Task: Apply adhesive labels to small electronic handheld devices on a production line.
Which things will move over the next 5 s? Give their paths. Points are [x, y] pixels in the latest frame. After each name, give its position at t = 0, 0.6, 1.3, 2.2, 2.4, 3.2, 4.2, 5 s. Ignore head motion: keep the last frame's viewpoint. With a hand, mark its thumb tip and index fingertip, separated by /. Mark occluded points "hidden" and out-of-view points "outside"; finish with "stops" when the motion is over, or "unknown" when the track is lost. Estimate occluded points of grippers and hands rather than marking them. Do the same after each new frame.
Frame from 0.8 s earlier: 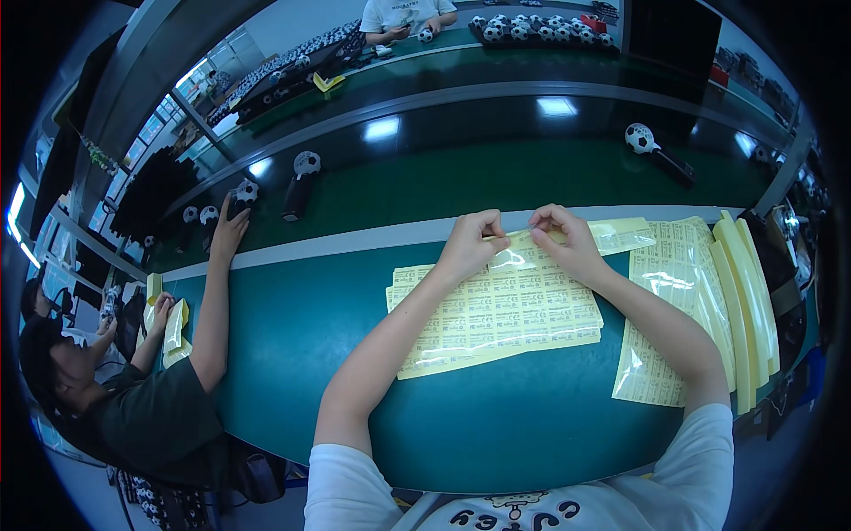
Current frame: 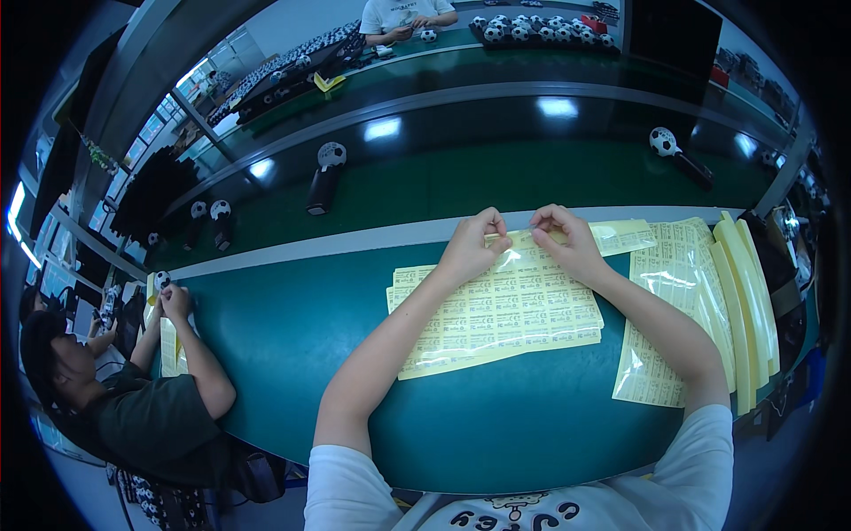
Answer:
small clear adhesive label: hidden hidden hidden hidden hidden [534, 226] [516, 164] [554, 159]
left hand: [510, 240]/[498, 235] [511, 242]/[498, 238] [513, 241]/[499, 233] [502, 245]/[498, 243] [499, 241]/[495, 244] [495, 244]/[494, 219] [513, 241]/[507, 213] [514, 242]/[509, 218]
right hand: [535, 233]/[535, 225] [536, 234]/[535, 226] [536, 234]/[535, 225] [535, 235]/[535, 226] [535, 235]/[535, 227] [537, 233]/[537, 225] [518, 159]/[525, 160] [554, 155]/[560, 156]

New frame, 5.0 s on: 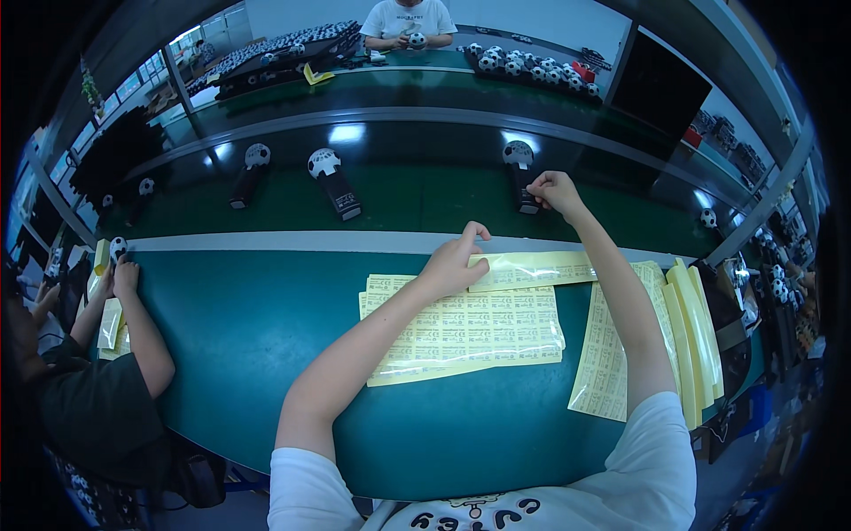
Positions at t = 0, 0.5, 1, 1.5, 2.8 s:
small clear adhesive label: [528, 192] [550, 197] [567, 193] hidden hidden
right hand: [529, 189]/[534, 190] [550, 193]/[557, 196] [567, 192]/[573, 196] [563, 188]/[580, 175] [496, 234]/[497, 233]

